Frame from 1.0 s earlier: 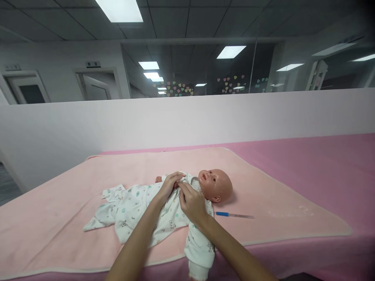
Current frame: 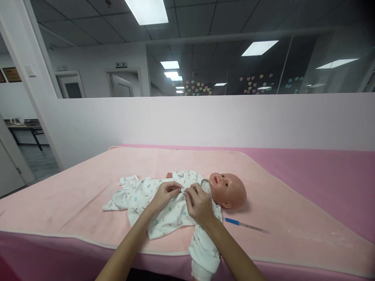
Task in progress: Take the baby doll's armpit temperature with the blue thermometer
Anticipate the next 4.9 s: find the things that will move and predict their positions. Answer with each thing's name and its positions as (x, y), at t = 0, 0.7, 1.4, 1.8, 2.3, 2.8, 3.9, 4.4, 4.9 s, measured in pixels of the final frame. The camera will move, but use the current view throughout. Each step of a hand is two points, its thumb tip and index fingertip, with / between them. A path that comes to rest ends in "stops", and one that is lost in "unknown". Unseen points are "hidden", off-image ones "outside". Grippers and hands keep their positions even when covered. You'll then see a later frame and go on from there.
left hand: (182, 189)/(184, 189) (185, 195)/(186, 190) (185, 194)/(183, 193) (183, 195)/(184, 193) (180, 195)/(183, 195) (182, 195)/(184, 193) (162, 196)/(170, 191) (165, 198)/(172, 198) (169, 202)/(174, 199)
right hand: (187, 194)/(185, 194) (187, 190)/(184, 192) (188, 190)/(185, 192) (189, 191)/(185, 192) (188, 191)/(184, 191) (189, 191)/(184, 191) (177, 201)/(172, 196) (177, 200)/(175, 202) (177, 198)/(177, 200)

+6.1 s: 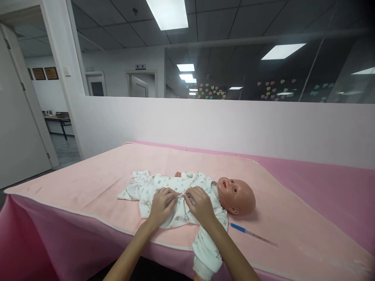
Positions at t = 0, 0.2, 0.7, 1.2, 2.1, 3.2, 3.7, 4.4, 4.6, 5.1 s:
white patterned baby onesie: (177, 206) (177, 206) (176, 205) (177, 206) (176, 206) (176, 204) (174, 198) stops
left hand: (177, 197)/(183, 196) (177, 196)/(182, 196) (177, 194)/(179, 197) (178, 198)/(181, 198) (177, 199)/(174, 207) (180, 204)/(179, 205) (166, 195)/(167, 193) (165, 196)/(168, 197) stops
right hand: (186, 195)/(186, 198) (186, 194)/(186, 198) (187, 194)/(187, 197) (184, 197)/(186, 198) (187, 195)/(188, 200) (194, 191)/(192, 192) (199, 190)/(193, 189) (269, 241)/(266, 239) (266, 228)/(263, 232) (244, 218)/(242, 232)

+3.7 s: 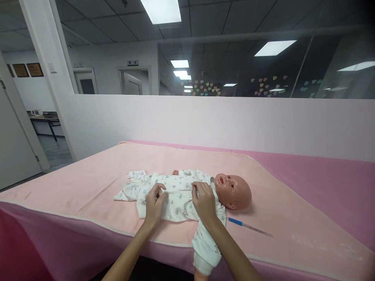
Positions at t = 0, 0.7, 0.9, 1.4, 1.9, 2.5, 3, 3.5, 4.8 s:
blue-tipped thermometer: (250, 227) (248, 225) (253, 223) (248, 227) (240, 202) (223, 151) (225, 180) (233, 188) hidden
right hand: (196, 187)/(191, 187) (265, 232)/(262, 231) (262, 221)/(259, 224) (241, 213)/(240, 226) unknown

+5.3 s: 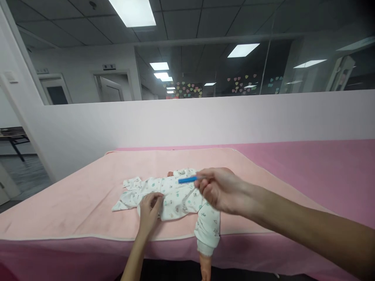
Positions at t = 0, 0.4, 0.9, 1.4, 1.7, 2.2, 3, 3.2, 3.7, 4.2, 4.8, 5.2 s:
blue-tipped thermometer: hidden (262, 133) (233, 203) stops
left hand: (160, 199)/(163, 199) (160, 199)/(163, 199) (193, 187)/(196, 183) (202, 186)/(205, 184) (199, 186)/(201, 187) (196, 185)/(196, 188) (197, 187)/(196, 185) (188, 189)/(190, 186) (189, 191)/(190, 191) (191, 189)/(192, 190) (176, 196)/(181, 196) (176, 193)/(180, 193)

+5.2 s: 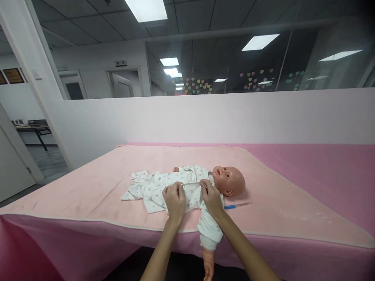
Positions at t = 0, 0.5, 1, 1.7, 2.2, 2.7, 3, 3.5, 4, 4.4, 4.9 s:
blue-tipped thermometer: (238, 205) (238, 205) (238, 205) (241, 206) (205, 165) hidden hidden hidden hidden hidden hidden
left hand: (181, 186)/(185, 187) (186, 188)/(187, 187) (174, 181)/(179, 172) (203, 181)/(201, 185) (188, 155)/(191, 153) (184, 163)/(193, 160) (172, 171)/(182, 172) (194, 161)/(194, 162) (191, 163)/(187, 170) stops
right hand: (203, 184)/(199, 183) (203, 184)/(199, 182) (204, 184)/(199, 179) (255, 204)/(247, 205) (212, 168)/(209, 170) (195, 161)/(195, 159) (208, 169)/(206, 173) (224, 164)/(220, 169) (223, 163)/(221, 167) stops

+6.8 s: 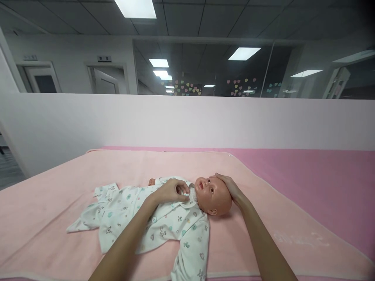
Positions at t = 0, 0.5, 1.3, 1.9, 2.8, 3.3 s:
blue-tipped thermometer: hidden hidden (202, 174) (236, 232) stops
left hand: (189, 200)/(190, 195) (171, 176)/(173, 174) (189, 196)/(192, 197) (186, 197)/(189, 196) (189, 194)/(190, 194) (189, 193)/(189, 196)
right hand: (216, 174)/(210, 179) (182, 184)/(182, 188) (227, 179)/(221, 179) (234, 222)/(231, 213) (193, 199)/(188, 195) (191, 198)/(187, 195)

